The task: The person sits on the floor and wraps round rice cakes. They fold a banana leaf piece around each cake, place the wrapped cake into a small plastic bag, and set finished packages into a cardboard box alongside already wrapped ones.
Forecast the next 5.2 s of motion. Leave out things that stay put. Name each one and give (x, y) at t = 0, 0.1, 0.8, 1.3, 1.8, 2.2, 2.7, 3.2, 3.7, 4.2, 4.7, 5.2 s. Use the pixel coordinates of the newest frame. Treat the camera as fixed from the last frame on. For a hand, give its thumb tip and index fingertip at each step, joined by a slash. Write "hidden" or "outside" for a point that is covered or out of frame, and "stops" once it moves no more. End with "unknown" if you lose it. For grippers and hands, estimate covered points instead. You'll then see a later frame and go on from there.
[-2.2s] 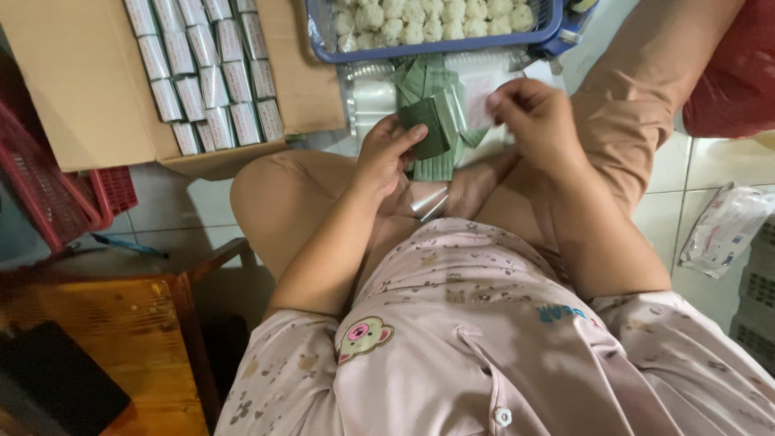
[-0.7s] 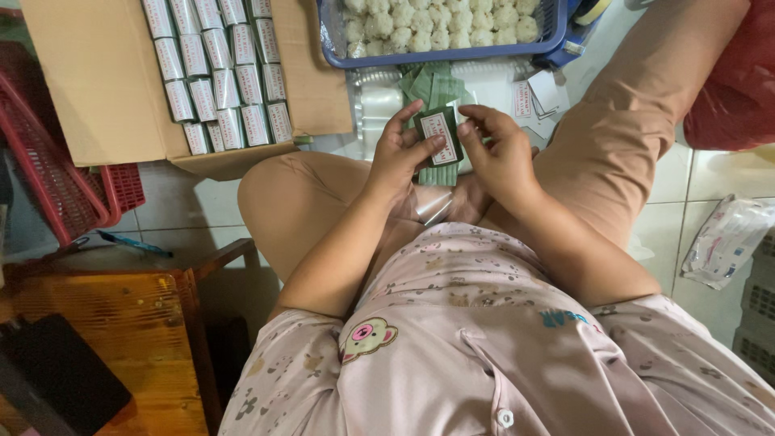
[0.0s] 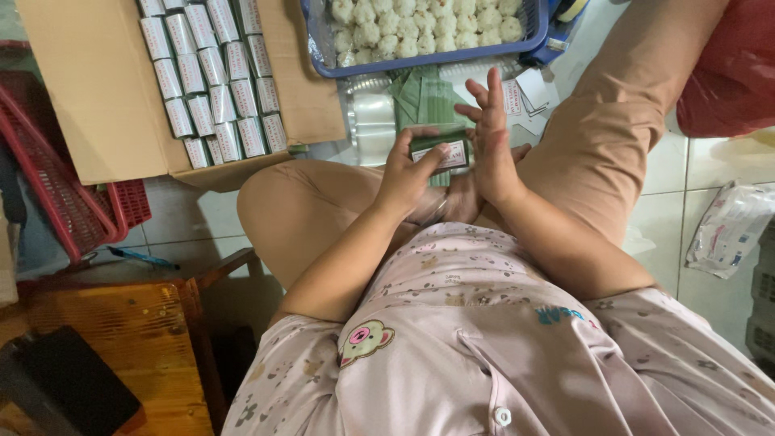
banana leaf wrapped rice cake: (440, 150) (437, 147) (429, 151) (436, 155) (430, 147) (432, 149) (431, 150) (432, 132) (449, 137) (454, 134) (451, 135) (445, 158)
white label with red print: (442, 155) (438, 152) (435, 152) hidden hidden hidden hidden hidden hidden hidden (446, 128) (453, 141)
left hand: (444, 149)/(436, 136) (440, 147)/(434, 136) (428, 141)/(426, 136) (427, 144)/(431, 136) (440, 158)/(425, 135) (428, 156)/(416, 134) (424, 158)/(413, 135) (427, 138)/(415, 116) (447, 141)/(440, 122) (449, 149)/(446, 130) (441, 157)/(448, 139) (445, 170)/(437, 141)
right hand: (492, 137)/(485, 77) (465, 151)/(469, 98) (444, 179)/(442, 165) (446, 168)/(442, 142) (442, 171)/(449, 126) (521, 77)/(547, 49) (551, 35)/(553, 37) (528, 66)/(530, 70) (461, 130)/(488, 67) (488, 134)/(490, 102) (463, 145)/(481, 111) (470, 160)/(463, 125)

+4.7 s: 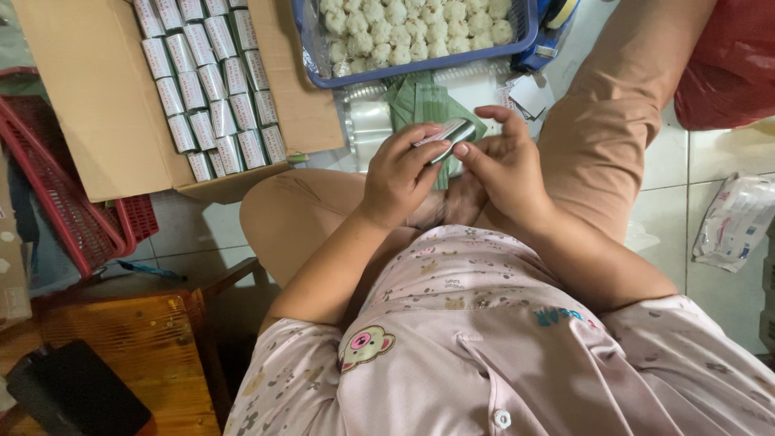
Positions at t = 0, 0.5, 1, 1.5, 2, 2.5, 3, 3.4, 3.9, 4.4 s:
banana leaf wrapped rice cake: (446, 138) (442, 162) (459, 159) (431, 175) (266, 148) (217, 160) (215, 157) (195, 164) stops
white label with red print: (441, 132) (448, 144) (455, 157) (430, 177) (269, 149) hidden hidden hidden (198, 169) (198, 169)
left hand: (439, 160)/(444, 143) (444, 173)/(435, 144) (448, 185)/(443, 140) (441, 200)/(449, 148) (295, 175)/(273, 132) (221, 174)/(208, 163) (226, 169)/(199, 135) (207, 166)/(180, 135) (457, 151)/(459, 115) (440, 150)/(434, 120)
right hand: (460, 148)/(477, 113) (468, 162)/(460, 127) (469, 184)/(471, 144) (460, 193)/(466, 122) (465, 181)/(468, 113) (486, 174)/(496, 106) (479, 170)/(488, 106) (476, 149)/(483, 123) (464, 104)/(495, 95) (483, 98)/(485, 84)

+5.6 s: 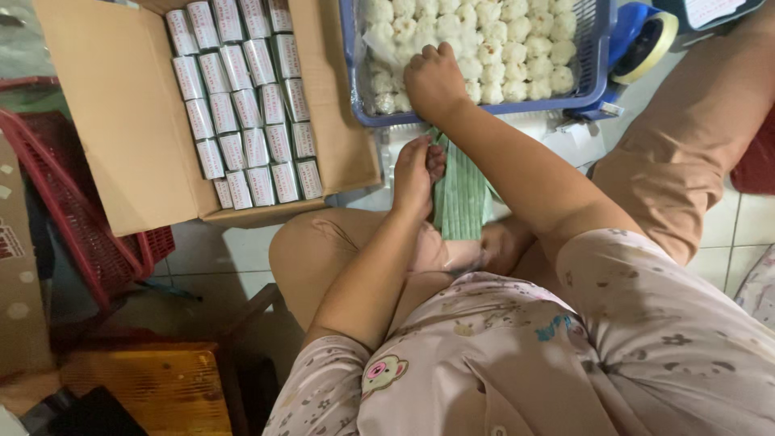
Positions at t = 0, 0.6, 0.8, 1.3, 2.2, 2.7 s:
translucent plastic sheet: (392, 46) (390, 51) (389, 55) (389, 49) (474, 159) (484, 168)
round white rice cake: hidden hidden hidden hidden (497, 147) (482, 167)
left hand: (423, 140)/(431, 137) (425, 136)/(432, 136) (424, 136)/(432, 135) (418, 137)/(421, 134) (454, 143)/(450, 130) (449, 142)/(482, 130)
right hand: (408, 81)/(412, 76) (412, 73)/(408, 65) (405, 73)/(405, 65) (396, 100)/(406, 78) (510, 142)/(485, 124) (491, 174)/(513, 131)

